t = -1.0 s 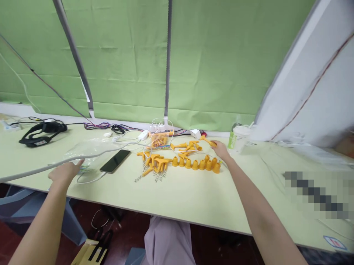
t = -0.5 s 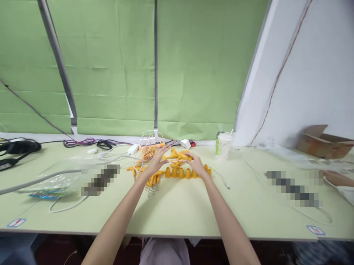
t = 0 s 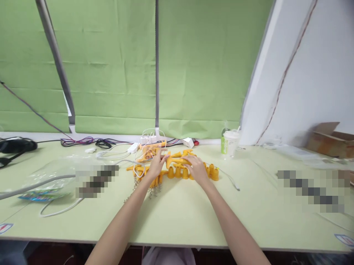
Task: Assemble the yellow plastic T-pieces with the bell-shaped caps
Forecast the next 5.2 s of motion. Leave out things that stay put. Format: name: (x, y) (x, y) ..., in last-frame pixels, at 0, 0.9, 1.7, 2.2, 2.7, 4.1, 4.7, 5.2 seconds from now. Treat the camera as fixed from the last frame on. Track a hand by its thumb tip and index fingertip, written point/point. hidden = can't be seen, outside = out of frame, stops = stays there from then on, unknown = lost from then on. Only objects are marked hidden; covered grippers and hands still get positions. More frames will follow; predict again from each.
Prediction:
yellow T-handle corkscrew: (169, 160) (167, 162) (154, 149) (146, 159) (140, 171) hidden hidden hidden
yellow bell-shaped cap: (183, 161) (182, 164) (188, 161) (191, 159) (192, 157) hidden hidden hidden
yellow T-handle corkscrew: hidden hidden hidden hidden hidden hidden (172, 149) (164, 153)
yellow bell-shaped cap: hidden hidden hidden hidden hidden hidden (180, 151) (176, 159)
left hand: (168, 155)/(169, 154) (166, 155)/(168, 152) (151, 147)/(151, 152) (151, 159)/(147, 162) (148, 163)/(145, 166) (143, 160)/(145, 160) (161, 155)/(161, 145) (164, 153)/(163, 148)
right hand: (186, 163)/(181, 159) (183, 166)/(179, 160) (186, 163)/(185, 158) (191, 160)/(191, 154) (191, 159)/(192, 156) (185, 162)/(180, 162) (174, 152)/(173, 154) (176, 162)/(173, 156)

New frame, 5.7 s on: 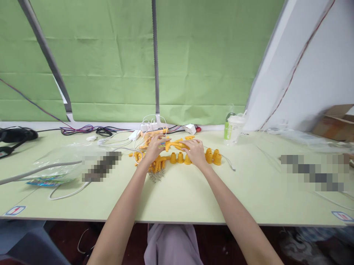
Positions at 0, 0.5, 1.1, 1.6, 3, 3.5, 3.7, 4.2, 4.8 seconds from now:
yellow T-handle corkscrew: (168, 145) (168, 144) (166, 143) (168, 139) (140, 138) (141, 149) (139, 153) hidden hidden
yellow bell-shaped cap: (182, 146) (183, 146) (183, 146) (185, 146) (195, 142) (194, 144) (193, 138) hidden hidden
yellow T-handle corkscrew: hidden hidden hidden hidden hidden hidden hidden (170, 144) (169, 137)
left hand: (166, 145)/(170, 141) (165, 141)/(168, 138) (165, 141)/(164, 146) (165, 142)/(164, 145) (136, 132)/(134, 137) (143, 145)/(139, 147) (139, 149)/(138, 151) (136, 145)/(137, 147) (170, 138)/(170, 138)
right hand: (184, 147)/(180, 143) (183, 147)/(180, 143) (182, 147)/(179, 143) (183, 146)/(180, 142) (191, 147)/(192, 143) (191, 149)/(193, 147) (192, 140)/(191, 139) (185, 142)/(184, 143) (179, 138)/(178, 136)

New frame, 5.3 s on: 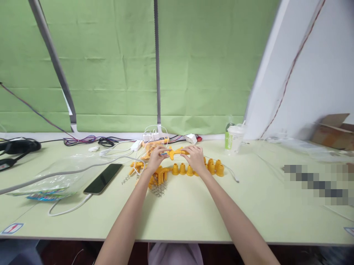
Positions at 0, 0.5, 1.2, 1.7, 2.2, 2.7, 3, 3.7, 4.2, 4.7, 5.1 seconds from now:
yellow T-handle corkscrew: (171, 154) (169, 155) (155, 145) (145, 156) (138, 167) hidden hidden hidden hidden hidden hidden
yellow bell-shaped cap: (184, 152) (182, 154) (188, 152) (191, 158) (191, 160) hidden hidden hidden hidden hidden hidden
left hand: (169, 154)/(171, 150) (167, 151)/(169, 147) (154, 144)/(155, 145) (146, 152)/(145, 155) (141, 161)/(139, 163) (144, 153)/(146, 154) (144, 153)/(146, 154) (162, 152)/(164, 149) (162, 148)/(160, 158) (164, 150)/(166, 151) (163, 152)/(167, 147)
right hand: (182, 153)/(181, 151) (180, 154)/(179, 153) (185, 152)/(184, 151) (189, 157)/(188, 159) (191, 158)/(190, 160) (184, 148)/(181, 147) (179, 150)/(176, 149) (176, 153)/(176, 151) (179, 156)/(178, 152) (181, 154)/(180, 152) (183, 153)/(182, 151)

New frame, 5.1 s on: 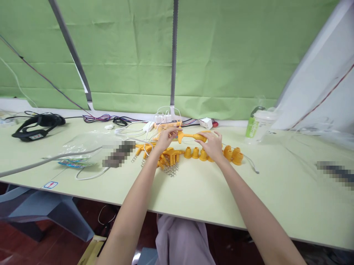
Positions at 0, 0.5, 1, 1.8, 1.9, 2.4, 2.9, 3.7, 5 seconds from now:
yellow T-handle corkscrew: (181, 135) (176, 128) (155, 125) (154, 145) (154, 146) (153, 148) hidden hidden hidden
yellow bell-shaped cap: (200, 137) (199, 138) (203, 135) (197, 144) (197, 147) (197, 147) hidden hidden hidden
yellow T-handle corkscrew: (207, 133) (207, 133) (207, 133) (207, 133) (207, 133) (207, 133) (206, 133) (177, 135) (186, 141)
yellow bell-shaped cap: hidden hidden hidden hidden hidden hidden (212, 135) (194, 136) hidden
left hand: (177, 135)/(181, 129) (175, 127)/(174, 129) (152, 120)/(153, 125) (156, 141)/(154, 143) (156, 140)/(154, 143) (154, 137)/(154, 140) (154, 136)/(155, 138) (173, 135)/(176, 131) (183, 139)/(180, 139)
right hand: (198, 137)/(197, 135) (197, 138)/(196, 134) (201, 137)/(202, 132) (197, 144)/(195, 144) (199, 145)/(196, 146) (196, 137)/(195, 140) (212, 137)/(212, 134) (193, 138)/(189, 134) unknown

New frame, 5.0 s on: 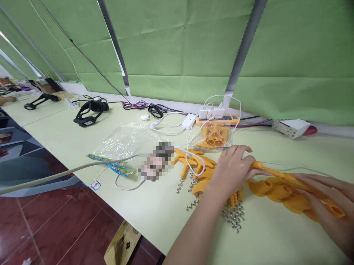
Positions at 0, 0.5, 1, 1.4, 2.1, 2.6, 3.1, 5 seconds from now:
yellow T-handle corkscrew: (258, 166) (257, 164) (255, 162) (245, 156) (199, 158) (184, 164) hidden hidden
yellow bell-shaped cap: hidden hidden (309, 189) (296, 186) (300, 165) (263, 177) hidden hidden
small clear plastic parts bag: (214, 136) (214, 136) (214, 136) (214, 136) (214, 136) (214, 136) (217, 136) (232, 144)
left hand: (264, 170)/(253, 164) (264, 169)/(251, 164) (260, 162)/(250, 160) (241, 147)/(236, 146) (212, 151)/(203, 151) (192, 156)/(190, 157) (207, 138)/(209, 139) (241, 146)/(241, 148)

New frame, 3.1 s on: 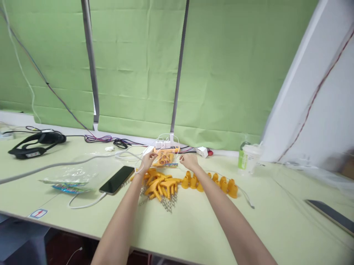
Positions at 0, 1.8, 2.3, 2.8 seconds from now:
small clear plastic parts bag: (166, 158) (176, 163) (192, 163) hidden
left hand: (156, 156)/(158, 157) (175, 160)/(176, 161) (192, 153)/(190, 155) unknown
right hand: (181, 161)/(180, 160) (196, 166)/(193, 165) (215, 169)/(212, 169) (218, 172)/(214, 172)

